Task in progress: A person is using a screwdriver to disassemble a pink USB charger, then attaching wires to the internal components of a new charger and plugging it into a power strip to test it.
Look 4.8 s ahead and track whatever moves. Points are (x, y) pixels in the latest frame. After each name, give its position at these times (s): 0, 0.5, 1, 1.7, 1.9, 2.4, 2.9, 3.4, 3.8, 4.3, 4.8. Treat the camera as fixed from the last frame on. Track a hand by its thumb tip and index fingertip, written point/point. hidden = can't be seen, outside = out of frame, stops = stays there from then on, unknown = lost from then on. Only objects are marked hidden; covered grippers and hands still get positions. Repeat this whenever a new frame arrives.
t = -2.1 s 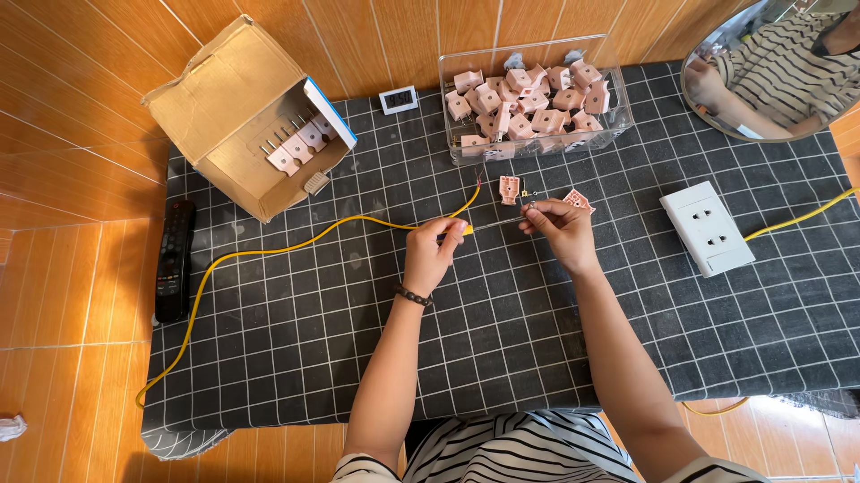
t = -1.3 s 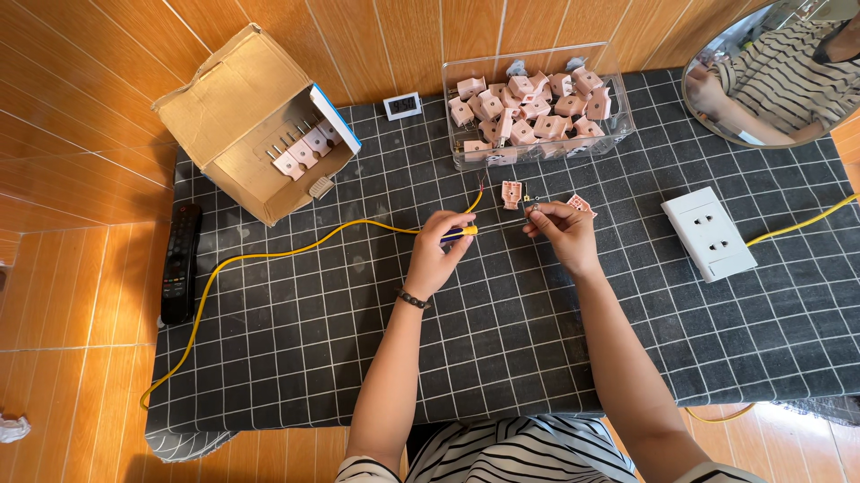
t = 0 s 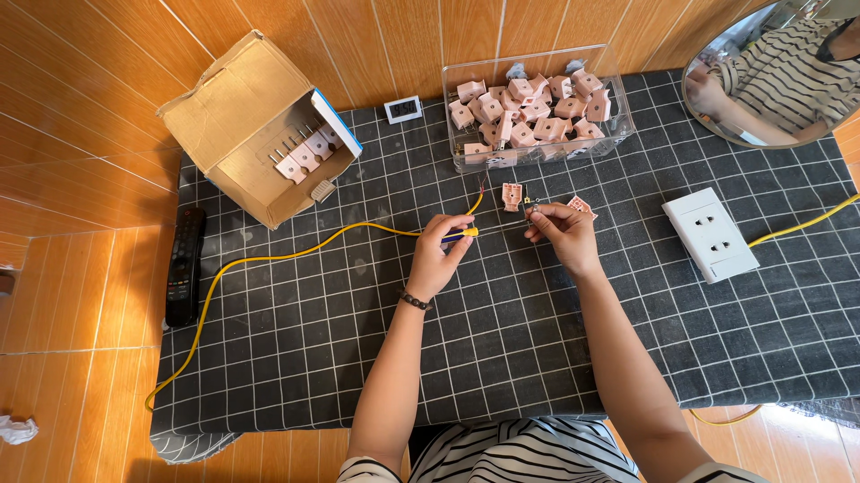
yellow and blue screwdriver: (472, 232) (468, 237) (471, 234) (473, 238) (492, 254) (501, 269) (493, 265) stops
pink plug shell half: (512, 196) (512, 196) (512, 196) (512, 196) (512, 196) (512, 196) (512, 196) (512, 196) (511, 196) (509, 203) (504, 216)
small metal plug pin: (529, 211) (527, 212) (528, 212) (545, 200) (554, 196) (552, 198) hidden hidden hidden hidden hidden
left hand: (471, 234)/(473, 216) (460, 219)/(466, 228) (464, 221)/(467, 219) (480, 228)/(478, 224) (499, 253)/(499, 243) (503, 259)/(502, 250) (469, 229)/(470, 224) stops
right hand: (530, 210)/(525, 208) (526, 212)/(521, 211) (525, 212)/(521, 209) (543, 197)/(539, 195) (555, 190)/(550, 189) (551, 193)/(545, 192) (538, 200)/(536, 199) (524, 212)/(521, 212) (514, 220)/(513, 224) stops

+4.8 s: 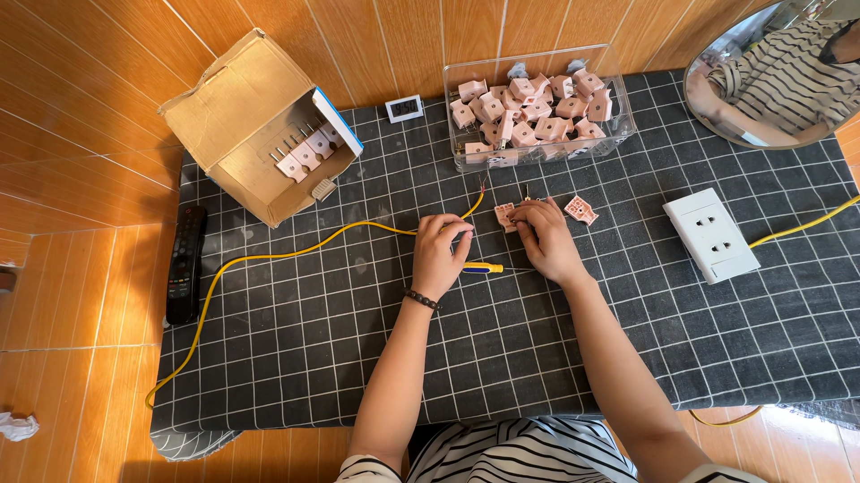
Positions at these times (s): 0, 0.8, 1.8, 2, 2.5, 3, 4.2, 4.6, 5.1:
pink plug shell half: (505, 216) (497, 237) (497, 239) (497, 239) (496, 238) (499, 239) (492, 234) stops
pink plug shell half: (580, 211) (580, 211) (580, 211) (580, 211) (580, 211) hidden (502, 251) stops
left hand: (470, 232)/(472, 229) (469, 233)/(472, 229) (480, 239)/(484, 236) (480, 238)/(485, 233) (487, 244)/(497, 240) (481, 239)/(492, 231) (482, 241)/(492, 242) stops
right hand: (517, 221)/(512, 224) (510, 232)/(506, 233) (547, 198)/(542, 200) (536, 204)/(532, 201) (503, 243)/(503, 221) (531, 223)/(550, 200) (491, 252)/(483, 237) (492, 253)/(483, 241) (490, 265)/(484, 237)

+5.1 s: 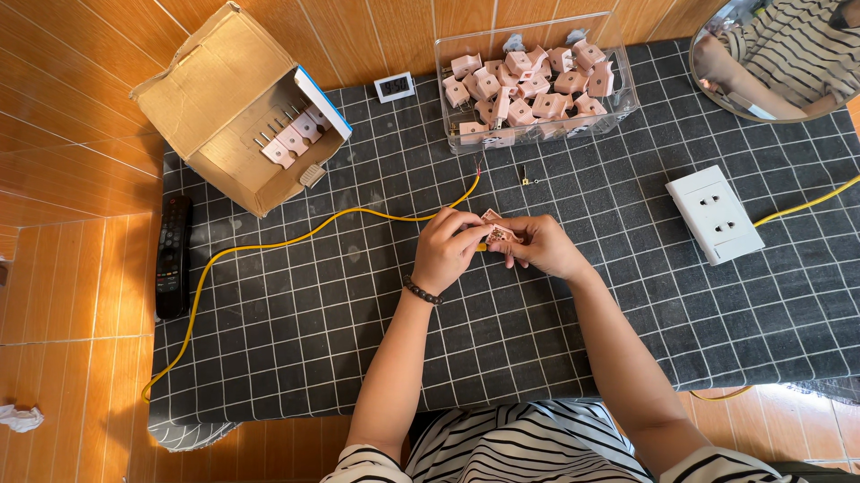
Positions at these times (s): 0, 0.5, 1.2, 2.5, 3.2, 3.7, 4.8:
yellow and blue screwdriver: (481, 247) (481, 247) (480, 251) (486, 226) stops
pink plug shell half: (501, 236) (500, 240) (572, 181) (537, 190) stops
left hand: (479, 228)/(492, 228) (479, 228)/(492, 227) (479, 257)/(487, 246) (482, 225)/(485, 217) (477, 222)/(481, 219) (476, 221)/(477, 220) (484, 227)/(487, 216)
right hand: (489, 251)/(482, 221) (491, 241)/(482, 224) (567, 168)/(566, 162) (531, 190)/(536, 174) stops

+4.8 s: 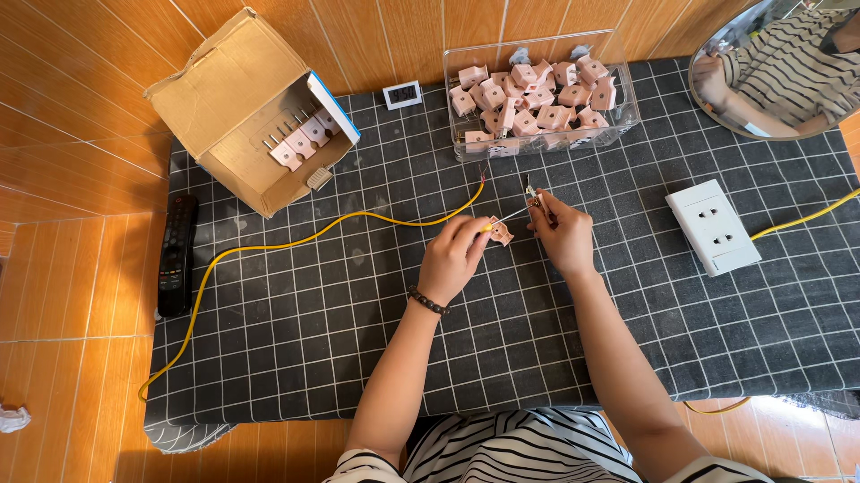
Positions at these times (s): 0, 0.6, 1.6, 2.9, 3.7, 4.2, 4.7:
yellow cable with stripped end: (304, 240) (304, 240) (308, 245) (317, 263) stops
small metal plug pin: (531, 193) (531, 194) hidden (536, 211) (536, 217) (533, 219) (529, 221)
left hand: (487, 234)/(489, 222) (481, 229)/(481, 223) (448, 218)/(459, 206) (486, 247)/(491, 245) (488, 258)/(501, 246) stops
right hand: (532, 205)/(538, 188) (532, 206)/(537, 187) (549, 190)/(540, 186) (554, 193)/(545, 191) (546, 202)/(537, 199) (536, 213)/(531, 205) (531, 215)/(526, 209)

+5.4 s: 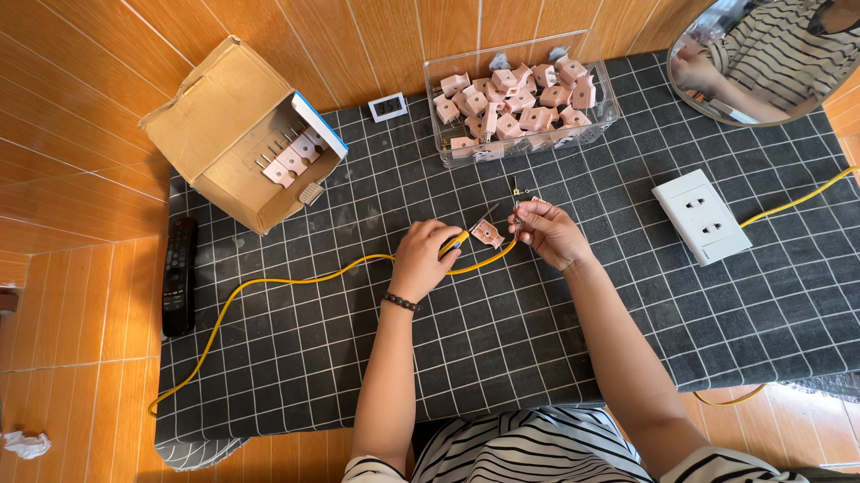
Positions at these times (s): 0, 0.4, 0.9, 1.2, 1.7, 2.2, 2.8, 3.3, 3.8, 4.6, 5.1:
yellow and blue screwdriver: (462, 237) (449, 221) (457, 234) (455, 235) (457, 235) (460, 235) (463, 237) (464, 238) (461, 229) (446, 230) (446, 230)
small metal plug pin: (517, 212) (518, 210) (518, 213) (518, 212) (518, 210) (518, 208) (518, 208) (519, 207) (520, 206) (512, 187) (512, 187)
left hand: (460, 249)/(463, 228) (435, 223)/(440, 213) (453, 234)/(451, 230) (451, 232)/(449, 233) (452, 231)/(450, 231) (455, 232)/(462, 227) (457, 232)/(459, 213) (457, 233)/(462, 212) (457, 230)/(468, 217) (486, 249)/(491, 241) (481, 248)/(486, 241)
right hand: (516, 206)/(509, 202) (519, 204)/(512, 202) (518, 205)/(512, 203) (518, 205)/(512, 203) (517, 205)/(514, 202) (513, 205)/(515, 203) (514, 202)/(516, 200) (514, 202)/(515, 200) (515, 200)/(515, 198) (534, 185)/(529, 178) (512, 208)/(511, 198)

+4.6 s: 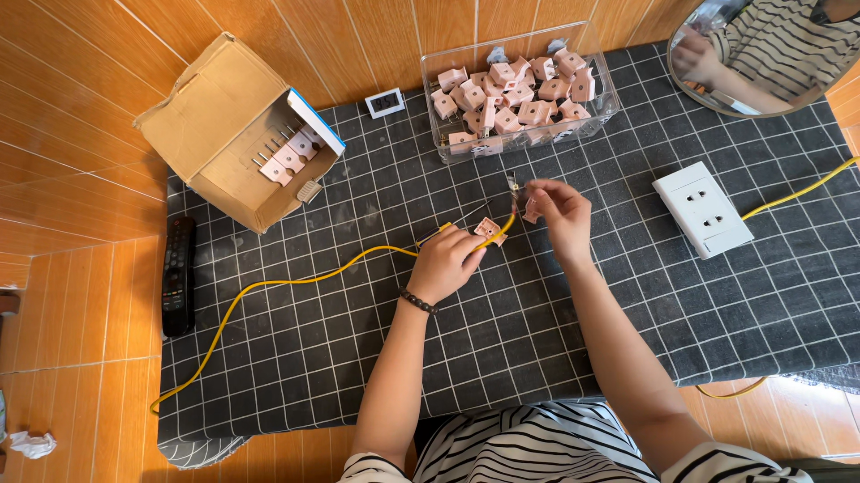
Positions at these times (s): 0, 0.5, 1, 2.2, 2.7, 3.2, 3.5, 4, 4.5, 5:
small metal plug pin: hidden hidden (516, 223) (521, 192) (518, 203) (525, 197) (525, 198) (520, 213) (534, 198) (526, 197)
right hand: (534, 181)/(529, 174) (511, 205)/(510, 195) (520, 206)/(517, 193) (530, 194)/(530, 194) (524, 201)/(521, 198) (524, 196)/(523, 194) (525, 195)/(524, 191) (525, 200)/(521, 199) (535, 188)/(531, 188) (527, 193)/(523, 189)

